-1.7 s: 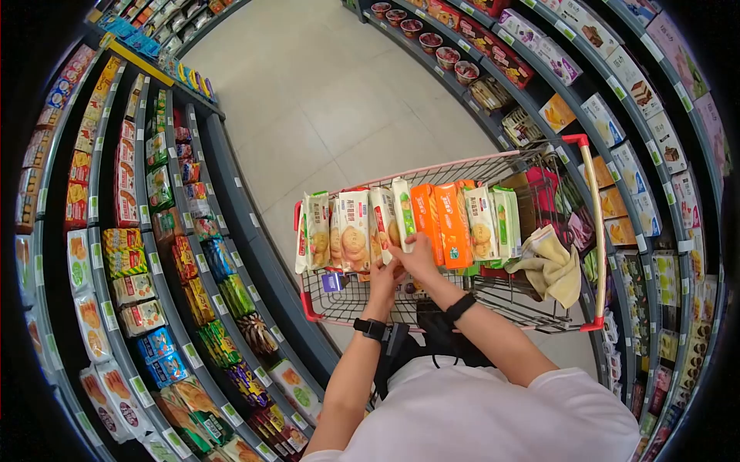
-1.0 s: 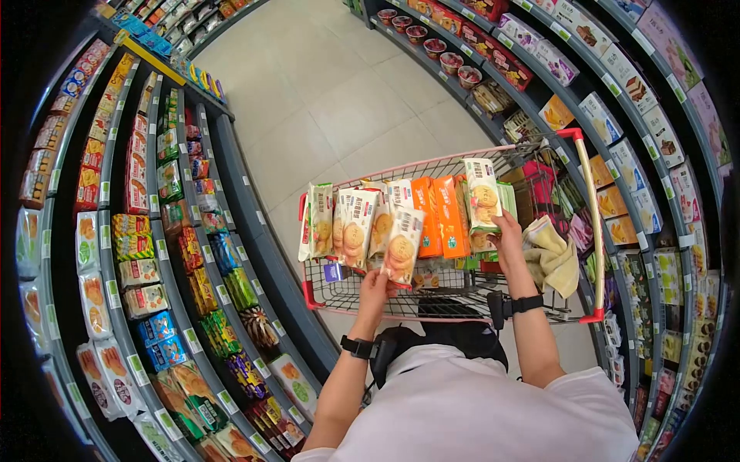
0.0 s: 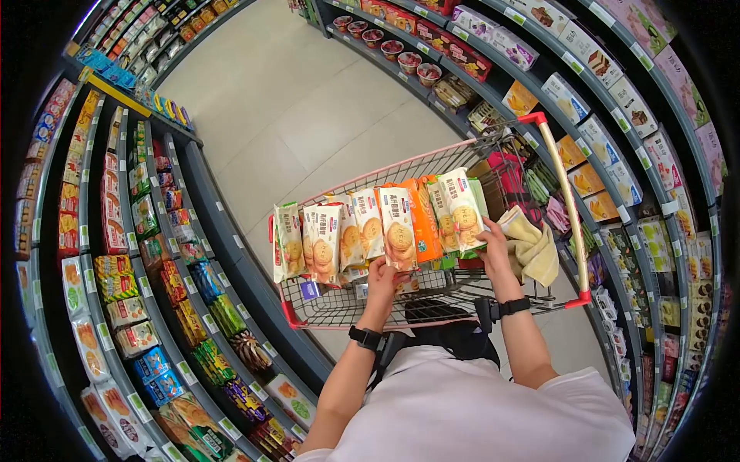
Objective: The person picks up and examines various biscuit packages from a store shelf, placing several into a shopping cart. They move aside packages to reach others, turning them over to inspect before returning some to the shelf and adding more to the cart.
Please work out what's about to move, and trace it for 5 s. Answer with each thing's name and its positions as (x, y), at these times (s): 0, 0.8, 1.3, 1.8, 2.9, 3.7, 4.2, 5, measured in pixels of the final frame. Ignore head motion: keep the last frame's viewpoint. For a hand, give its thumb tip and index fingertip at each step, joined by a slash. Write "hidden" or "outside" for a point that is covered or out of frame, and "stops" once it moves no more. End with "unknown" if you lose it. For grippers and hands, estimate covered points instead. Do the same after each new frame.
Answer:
white biscuit pack with red trim: (398, 228) (408, 237) (381, 241) (351, 271) (386, 261) (380, 255) (378, 251) (406, 217)
white biscuit pack with green trim: (462, 209) (438, 215) (449, 213) (375, 208) (458, 210) (471, 206) (448, 214) (437, 214)
left hand: (392, 265)/(389, 259) (401, 271)/(398, 266) (384, 278)/(380, 274) (351, 301)/(352, 300) (375, 296)/(377, 287) (375, 292)/(374, 281) (378, 289)/(370, 280) (427, 259)/(408, 244)
right hand: (480, 235)/(481, 217) (464, 238)/(458, 221) (470, 246)/(472, 215) (421, 237)/(414, 206) (476, 234)/(475, 220) (486, 232)/(487, 218) (463, 236)/(471, 216) (450, 250)/(459, 229)

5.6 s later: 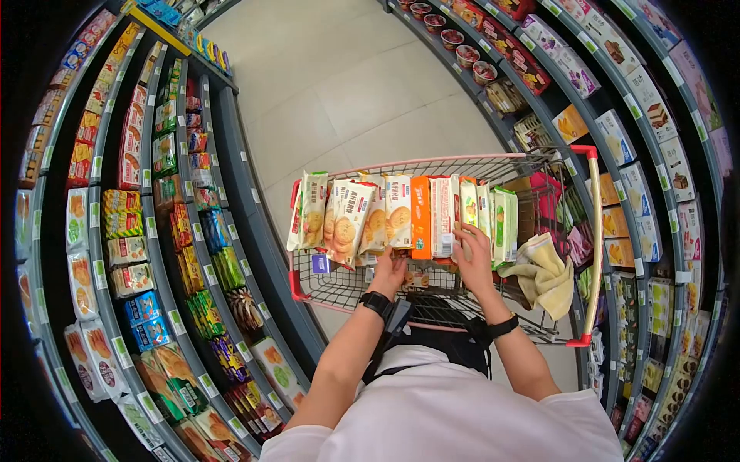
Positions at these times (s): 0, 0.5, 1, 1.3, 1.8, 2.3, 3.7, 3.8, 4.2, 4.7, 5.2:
yellow-edged digestive biscuit pack: (375, 217) (375, 217) (385, 203) (384, 207) (387, 206) (393, 221) outside outside outside outside outside
yellow-edged digestive biscuit pack: (399, 211) (399, 211) (399, 211) (396, 212) (397, 208) (386, 281) hidden hidden hidden outside hidden
left hand: (391, 247)/(391, 252) (393, 243)/(389, 245) (391, 227)/(391, 228) (372, 229)/(383, 232) (385, 232)/(391, 225) (373, 270)/(365, 254) outside outside outside outside outside/(200, 457)
right hand: (456, 247)/(457, 232) (471, 246)/(471, 236) (468, 246)/(467, 236) (474, 247)/(474, 238) (478, 249)/(479, 239) (439, 254)/(447, 218) outside outside outside outside outside/(180, 460)

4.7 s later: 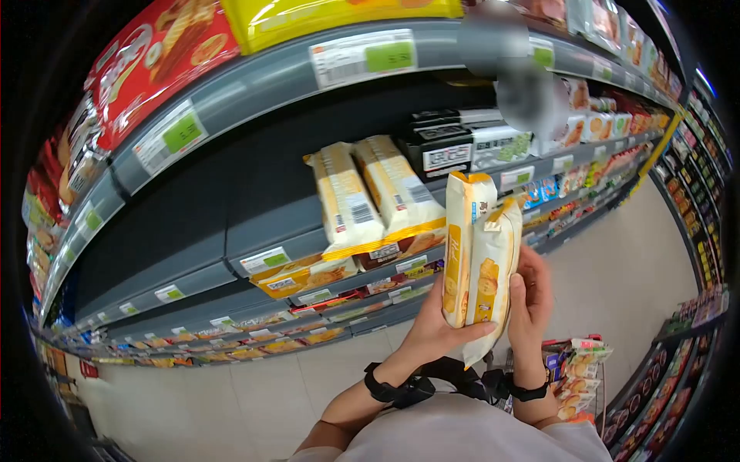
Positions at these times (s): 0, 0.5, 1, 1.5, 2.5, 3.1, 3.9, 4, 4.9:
yellow-edged digestive biscuit pack: (495, 277) (523, 281) (553, 270) (547, 259) (556, 261) (560, 263) (560, 271) (558, 269) (551, 266)
yellow-edged digestive biscuit pack: (465, 248) (492, 237) (496, 251) (492, 246) (491, 247) (521, 247) (516, 246) stops
left hand: (492, 327)/(469, 268) (504, 318)/(506, 271) (471, 291)/(498, 273) (462, 285)/(489, 269) (461, 264)/(488, 263) (499, 261)/(497, 231) (513, 269)/(499, 230) (517, 269)/(502, 229) (509, 266)/(496, 228)
right hand: (513, 278)/(520, 244) (535, 320)/(558, 267) (570, 299)/(574, 256) (562, 292)/(566, 246) (568, 296)/(575, 251) (567, 293)/(578, 251) (572, 299)/(578, 259) (570, 298)/(577, 257) (573, 281)/(568, 253)

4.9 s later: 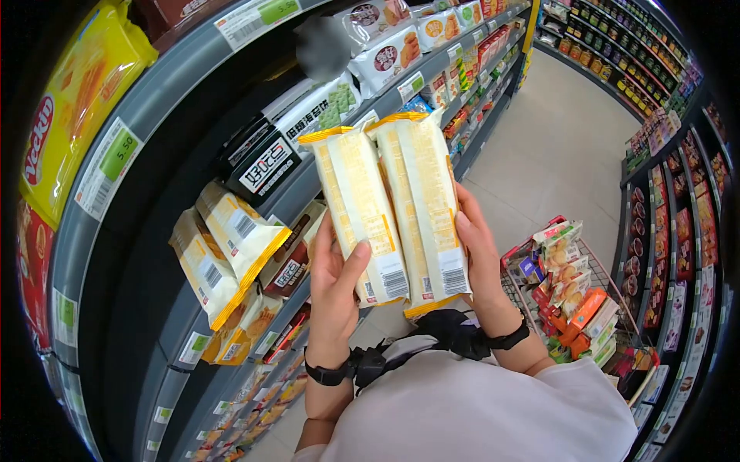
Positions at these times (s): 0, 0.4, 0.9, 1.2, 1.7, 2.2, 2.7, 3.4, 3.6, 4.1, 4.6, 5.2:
yellow-edged digestive biscuit pack: (424, 210) (429, 216) (426, 218) (424, 217) (420, 214) (417, 210) (434, 196) (402, 192) (395, 195) (394, 201) (392, 209) (393, 211)
yellow-edged digestive biscuit pack: (361, 215) (361, 222) (352, 231) (359, 228) (362, 227) (361, 224) (345, 220) (329, 215) (334, 214) (333, 224) (337, 230) (338, 232)
left hand: (365, 244)/(342, 207) (365, 251)/(342, 211) (354, 261)/(333, 222) (357, 255)/(342, 220) (347, 247)/(343, 219) (361, 246)/(353, 216) (380, 278)/(321, 219) (352, 262)/(313, 228) (352, 259)/(320, 226) (347, 265)/(312, 236) stops
right hand: (458, 215)/(442, 183) (453, 226)/(437, 189) (450, 225)/(435, 188) (452, 216)/(435, 185) (444, 206)/(425, 182) (441, 199)/(422, 184) (461, 203)/(423, 193) (430, 190)/(395, 192) (421, 188)/(390, 191) (417, 195)/(388, 193) (415, 195)/(383, 198) (419, 201)/(386, 201)

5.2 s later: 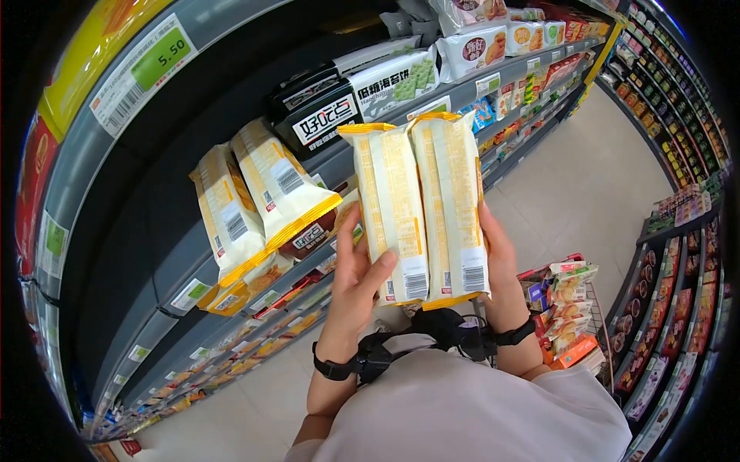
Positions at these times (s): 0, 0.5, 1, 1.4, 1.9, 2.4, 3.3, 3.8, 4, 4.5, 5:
yellow-edged digestive biscuit pack: (451, 208) (452, 204) (501, 200) (402, 174) (440, 167) (519, 121) (491, 139) (450, 140) (431, 140) (431, 141) (460, 150)
yellow-edged digestive biscuit pack: (391, 214) (386, 210) (438, 182) (390, 222) (396, 239) (428, 209) (447, 162) (409, 162) (385, 165) (386, 163) (418, 166)
yellow-edged digestive biscuit pack: (228, 213) (228, 213) (228, 213) (228, 213) (228, 213) (228, 213) (220, 209) (179, 221) (168, 218) (167, 191) (212, 157)
yellow-edged digestive biscuit pack: (282, 182) (282, 182) (282, 182) (282, 182) (282, 182) (282, 182) (275, 171) (227, 215) (211, 222) (210, 209) (252, 188)
left hand: (394, 254)/(362, 206) (395, 259)/(355, 203) (430, 248)/(392, 194) (465, 286)/(430, 195) (395, 259)/(420, 202) (438, 223)/(434, 170) (303, 235)/(287, 171) (202, 262)/(200, 240) (171, 260)/(160, 244) (120, 213)/(126, 210) (156, 182)/(164, 175)
right hand: (481, 207)/(445, 195) (482, 210)/(445, 202) (522, 226)/(483, 202) (412, 299)/(439, 186) (482, 233)/(488, 162) (558, 180)/(559, 136) (518, 169)/(485, 157) (481, 179)/(442, 163) (457, 180)/(418, 160) (455, 181)/(420, 159) (478, 181)/(445, 170)

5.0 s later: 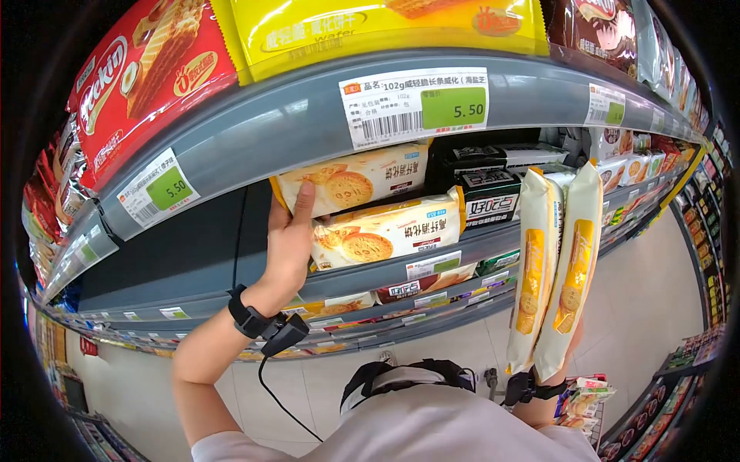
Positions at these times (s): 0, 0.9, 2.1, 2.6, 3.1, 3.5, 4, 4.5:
yellow-edged digestive biscuit pack: (571, 271) (565, 268) (572, 285) (561, 276) (547, 271) (565, 270) (564, 275) (415, 308)
yellow-edged digestive biscuit pack: (535, 273) (528, 271) (535, 279) (525, 276) (507, 275) (528, 271) (526, 276) (360, 330)
yellow-edged digestive biscuit pack: (355, 180) (359, 186) (322, 219) (337, 221) (353, 223) (382, 217) (369, 222) (352, 219)
yellow-edged digestive biscuit pack: (387, 231) (380, 234) (269, 237) (281, 246) (338, 182) (345, 182) (356, 177) (334, 181)
left hand: (307, 184)/(310, 178) (302, 195)/(318, 188) (271, 156)/(277, 146) (342, 198)/(322, 161) (324, 248)/(355, 191) (362, 250)/(366, 195) (369, 234)/(344, 175) (331, 259)/(371, 250)
right hand: (575, 302)/(553, 283) (573, 306)/(547, 278) (574, 317)/(555, 297) (574, 312)/(552, 290) (564, 315)/(535, 268) (576, 312)/(552, 274) (574, 319)/(552, 278) (458, 351)/(423, 324)

